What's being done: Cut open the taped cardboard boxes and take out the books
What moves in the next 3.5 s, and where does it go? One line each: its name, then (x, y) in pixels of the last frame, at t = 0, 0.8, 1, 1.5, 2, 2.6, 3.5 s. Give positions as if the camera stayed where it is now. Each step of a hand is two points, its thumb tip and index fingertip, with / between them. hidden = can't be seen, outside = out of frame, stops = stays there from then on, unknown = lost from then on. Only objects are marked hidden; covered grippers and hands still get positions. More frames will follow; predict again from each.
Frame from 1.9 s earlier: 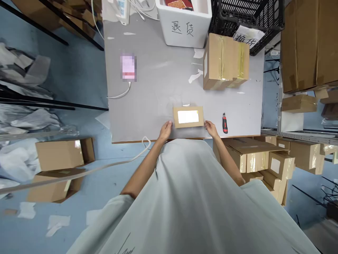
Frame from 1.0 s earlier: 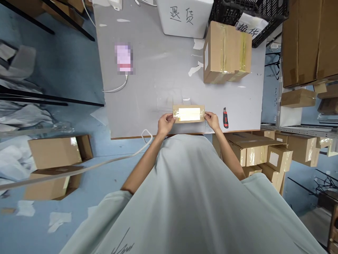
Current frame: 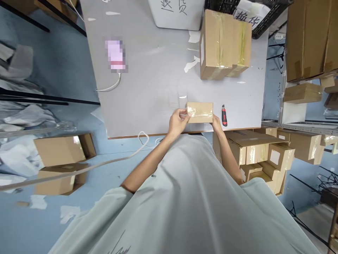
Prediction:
small taped cardboard box with a white label: (200, 112) (198, 111) (204, 113) (186, 113) (191, 111) (191, 110) (198, 108)
left hand: (190, 114)/(186, 112) (182, 112)/(182, 111) (187, 111)/(185, 110) (174, 114)/(171, 113) (170, 111)/(169, 113) (184, 112)/(181, 111) (187, 107)/(185, 109)
right hand: (209, 112)/(204, 115) (210, 110)/(211, 108) (218, 110)/(220, 107) (200, 111)/(200, 106) (207, 109)/(206, 107) (200, 111)/(198, 110) (211, 106)/(212, 103)

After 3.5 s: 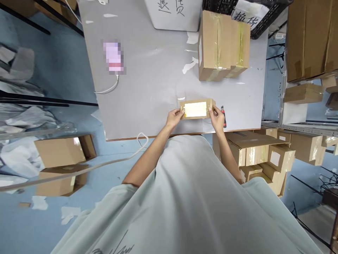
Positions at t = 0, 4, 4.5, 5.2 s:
small taped cardboard box with a white label: (197, 109) (181, 113) stops
left hand: (186, 109)/(184, 110) (213, 80)/(209, 69) (151, 130)/(152, 124) (143, 157)/(147, 159)
right hand: (210, 108)/(211, 105) (240, 86)/(242, 82) (198, 118)/(198, 116) (158, 157)/(156, 159)

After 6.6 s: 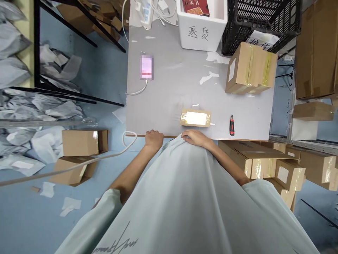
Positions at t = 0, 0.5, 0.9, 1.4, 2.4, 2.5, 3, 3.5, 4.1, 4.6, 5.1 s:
red and black utility knife: (232, 126) (232, 126) (232, 123) (228, 122) (192, 119) (192, 118) (197, 119) (209, 120) (219, 120) (211, 123) (213, 112)
left hand: (160, 139)/(161, 139) (160, 141)/(157, 138) (177, 109)/(177, 104) (187, 130)/(184, 107) (186, 129)/(187, 108) (186, 128)/(187, 108) (185, 129)/(187, 109) (195, 133)/(194, 108) (197, 132)/(194, 110) (188, 129)/(185, 107) (191, 124)/(189, 109)
right hand: (184, 138)/(181, 140) (196, 119)/(191, 117) (228, 125)/(232, 124) (227, 123)/(229, 118) (189, 120)/(193, 118) (188, 120)/(193, 118) (196, 119)/(198, 119) (210, 119)/(210, 119) (222, 120)/(220, 120) (206, 117)/(208, 122) (207, 114)/(209, 119)

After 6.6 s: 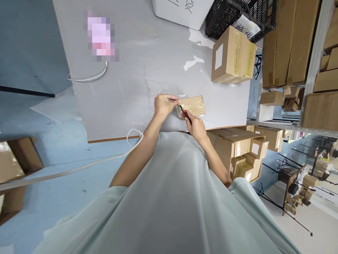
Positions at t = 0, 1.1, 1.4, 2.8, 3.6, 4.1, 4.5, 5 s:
red and black utility knife: (186, 116) (185, 118) (185, 119) (205, 107) (208, 114) (209, 116) (208, 114) (208, 111)
left hand: (179, 102)/(179, 100) (178, 103)/(179, 102) (178, 103)/(179, 102) (202, 113)/(202, 104) (202, 116)/(203, 108) stops
right hand: (187, 119)/(184, 109) (188, 124)/(185, 120) (192, 126)/(187, 122) (206, 116)/(206, 103) (209, 120)/(209, 110) (210, 123)/(210, 113) (210, 122)/(209, 109) (210, 119)/(209, 110)

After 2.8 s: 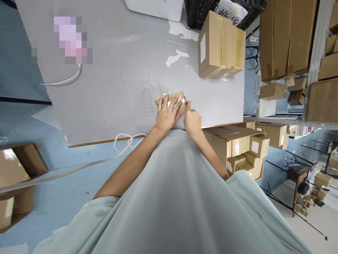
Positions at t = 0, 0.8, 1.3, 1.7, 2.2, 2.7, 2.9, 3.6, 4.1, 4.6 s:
small taped cardboard box with a white label: (172, 103) (176, 109) (176, 107) (176, 107) (176, 107) (177, 107) (175, 107) (171, 107) (174, 107) (175, 107)
red and black utility knife: (187, 104) (191, 112) (193, 114) (192, 112) (191, 109) (202, 114) (210, 104) (189, 108) (194, 107) (170, 122)
left hand: (184, 112)/(184, 102) (186, 115)/(186, 106) (185, 116)/(185, 105) (185, 116)/(185, 105) (185, 117)/(185, 107) (181, 116)/(177, 104) (167, 113)/(157, 102) (161, 115)/(158, 105) (160, 109)/(156, 101) (162, 106)/(160, 102)
right hand: (188, 114)/(188, 100) (192, 119)/(193, 108) (194, 122)/(195, 111) (194, 121)/(193, 107) (193, 118)/(194, 108) (204, 119)/(204, 110) (210, 108)/(209, 108) (184, 105)/(185, 108) (191, 111)/(190, 104) (172, 127)/(170, 115)

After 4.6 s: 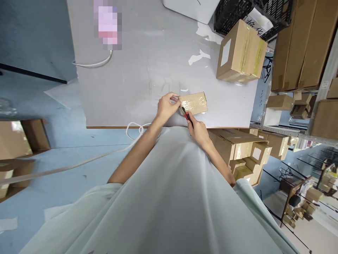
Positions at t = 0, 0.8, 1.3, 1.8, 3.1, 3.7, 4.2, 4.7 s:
small taped cardboard box with a white label: (193, 104) (193, 105) (177, 110) (190, 103) (189, 103) (189, 104) (183, 104) (194, 105)
red and black utility knife: (187, 117) (185, 116) (204, 110) (209, 104) (185, 103) (222, 107) (205, 103) (201, 105)
left hand: (182, 101)/(180, 97) (179, 101)/(180, 98) (156, 97)/(158, 94) (173, 102)/(174, 99) (178, 108)/(179, 96) (177, 107)/(174, 97) (164, 108)/(162, 96) (181, 100)/(180, 98)
right hand: (189, 122)/(188, 111) (190, 125)/(187, 114) (199, 109)/(199, 113) (206, 107)/(205, 108) (193, 104)/(188, 103) (226, 107)/(221, 107) (203, 101)/(200, 105) (203, 108)/(200, 102)

